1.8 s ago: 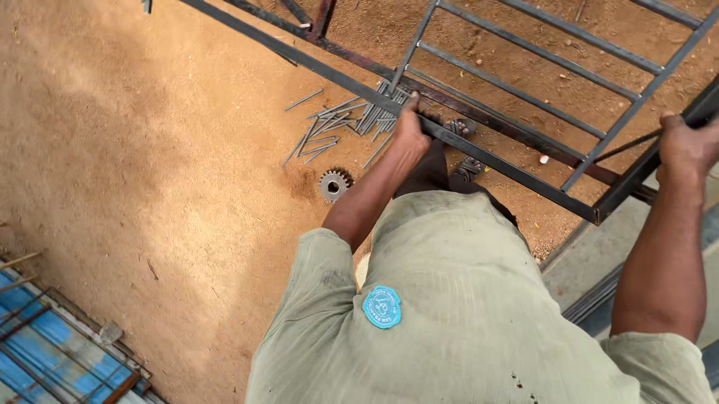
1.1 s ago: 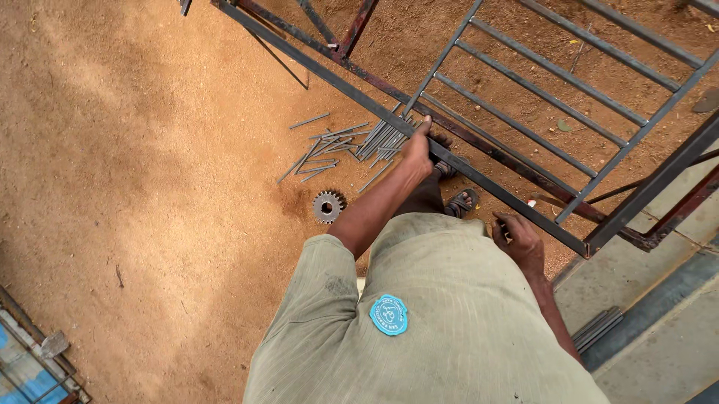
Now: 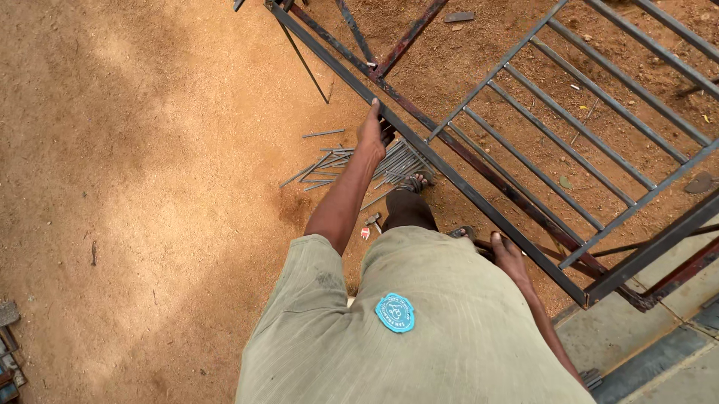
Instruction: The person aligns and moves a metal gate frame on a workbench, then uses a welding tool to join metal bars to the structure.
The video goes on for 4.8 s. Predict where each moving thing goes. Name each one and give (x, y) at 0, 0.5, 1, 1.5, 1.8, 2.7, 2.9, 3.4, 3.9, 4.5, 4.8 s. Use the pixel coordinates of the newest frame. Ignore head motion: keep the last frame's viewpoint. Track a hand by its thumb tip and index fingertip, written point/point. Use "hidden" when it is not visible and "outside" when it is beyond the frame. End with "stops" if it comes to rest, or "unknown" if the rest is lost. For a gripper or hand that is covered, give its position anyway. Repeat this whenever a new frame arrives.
metal gate frame with bars: (534, 123) (500, 100) (483, 110) (489, 99) (503, 82) (525, 44) (530, 46) (535, 33) (509, 64) (515, 57) (515, 57)
left hand: (376, 101)/(386, 113) (346, 59)/(349, 74) (350, 74)/(350, 85) (352, 76)/(352, 85) (354, 77)/(353, 86) (352, 77)/(354, 81) (352, 78)/(355, 83) (350, 76)/(353, 81) (353, 73)/(353, 83) (350, 107)/(347, 112) (374, 209)/(369, 216)
right hand: (496, 233)/(488, 233) (513, 217)/(491, 211) (519, 226)/(501, 221) (516, 223)/(498, 218) (513, 231)/(499, 223) (509, 229)/(493, 226) (512, 228)/(493, 225) (514, 223)/(503, 220) (464, 228)/(466, 234) (494, 243)/(497, 239) (587, 202)/(606, 184)

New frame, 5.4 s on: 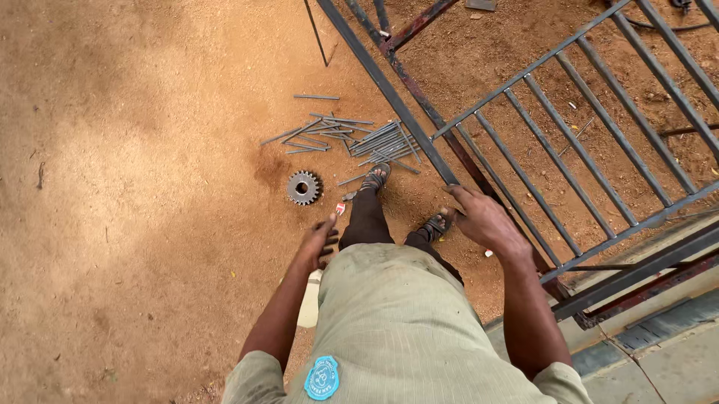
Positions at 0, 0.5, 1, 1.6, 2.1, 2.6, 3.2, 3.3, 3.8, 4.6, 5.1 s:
long thin metal rod: (315, 31) (315, 31) outside (222, 25) (353, 121) (456, 263) (595, 386) (625, 395) outside (690, 153) (687, 154)
left hand: (331, 213)/(336, 221) outside outside outside outside (436, 63)/(439, 58) (478, 269)/(468, 253) (517, 304)/(503, 286) (665, 341)/(656, 323) (666, 233)/(665, 227) (675, 209)/(673, 205)
right hand: (448, 211)/(455, 187) (452, 200)/(463, 191) (409, 193)/(419, 188) (371, 193)/(392, 157) (430, 287)/(433, 292) (515, 384)/(529, 403) outside outside outside outside outside

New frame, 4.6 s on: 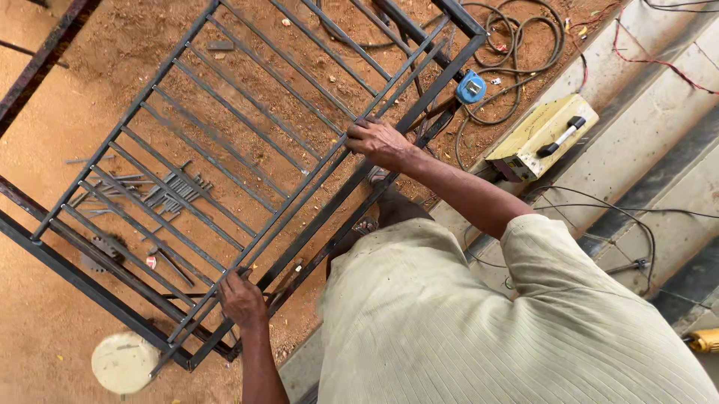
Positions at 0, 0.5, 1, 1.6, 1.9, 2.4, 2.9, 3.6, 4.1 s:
long thin metal rod: (309, 182) (321, 165) (318, 171) (312, 171) (306, 186) (306, 188) (299, 194) (292, 198) (297, 182)
left hand: (240, 274)/(236, 269) (255, 248)/(251, 245) (258, 245)/(251, 240) (255, 241)/(245, 237) (258, 242)/(253, 238) (264, 239)/(259, 235) (225, 284)/(221, 273) (221, 282)/(218, 276) (264, 235)/(249, 229)
right hand: (358, 149)/(349, 145) (370, 120)/(360, 118) (366, 117)/(358, 116) (365, 114)/(360, 116) (370, 113)/(365, 114) (381, 109)/(376, 106) (376, 110)/(372, 107) (370, 111)/(368, 110) (367, 104)/(358, 101)

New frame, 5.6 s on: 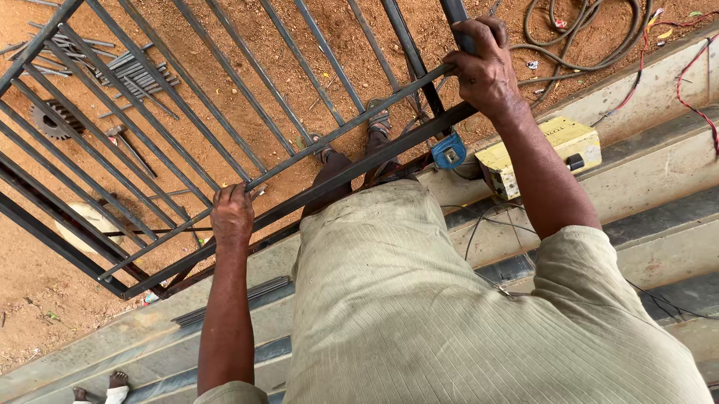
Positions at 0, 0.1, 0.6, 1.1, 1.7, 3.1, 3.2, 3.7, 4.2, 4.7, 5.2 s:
long thin metal rod: (292, 159) (291, 159) (301, 155) (320, 142) (323, 139) (303, 151) stops
left hand: (246, 192)/(241, 184) (246, 192)/(241, 184) (247, 189)/(242, 184) (246, 189)/(242, 184) (246, 188)/(241, 185) (250, 190)/(243, 185) (252, 190)/(242, 186) (278, 176)/(273, 166) stops
right hand: (454, 67)/(449, 65) (454, 67)/(449, 66) (454, 68)/(471, 29) (470, 68)/(484, 38) (475, 66)/(485, 35) (458, 70)/(452, 63) (457, 70)/(452, 64) (460, 68)/(453, 65) (462, 69)/(453, 65) (464, 73)/(468, 52) (515, 103)/(527, 95)

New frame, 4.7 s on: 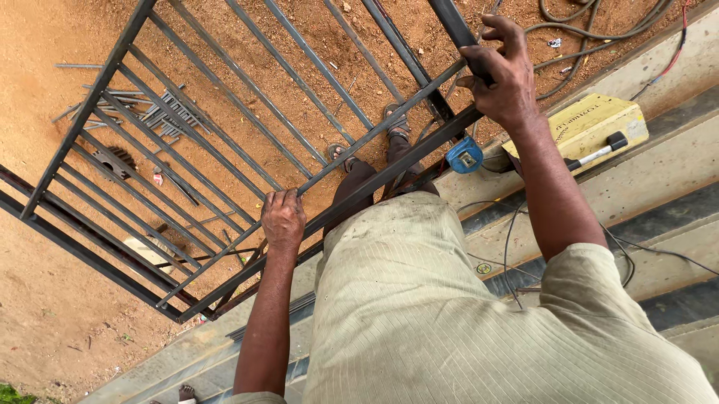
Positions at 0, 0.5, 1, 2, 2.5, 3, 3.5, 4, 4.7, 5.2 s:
long thin metal rod: (315, 180) (319, 174) (320, 179) (308, 184) (311, 178) (311, 179) (297, 195) (301, 193) (308, 184) (311, 181)
left hand: (298, 199)/(293, 190) (298, 197)/(293, 190) (296, 195)/(292, 187) (296, 196)/(293, 190) (299, 188)/(301, 182) (307, 185)/(305, 182) (296, 193)/(296, 188) (303, 191)/(300, 185) stops
right hand: (466, 75)/(466, 55) (526, 97)/(537, 87) (461, 72)/(440, 54) (446, 61)/(431, 52) (454, 58)/(443, 39) unknown

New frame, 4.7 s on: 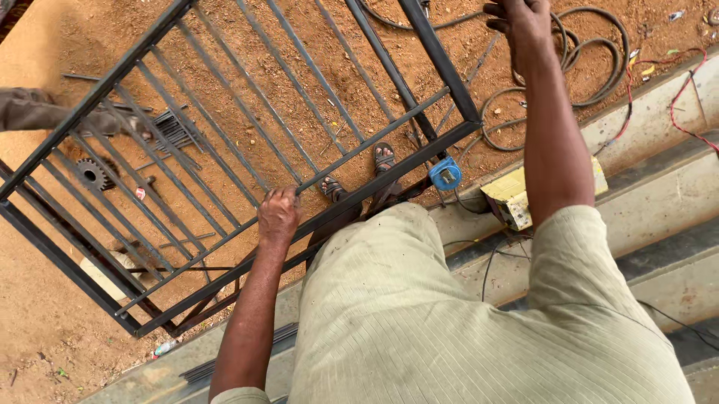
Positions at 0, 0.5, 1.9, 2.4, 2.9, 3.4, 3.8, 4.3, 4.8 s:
long thin metal rod: (298, 190) (301, 188) (305, 185) (299, 187) (296, 181) (295, 176) (298, 169) (309, 158) (310, 158)

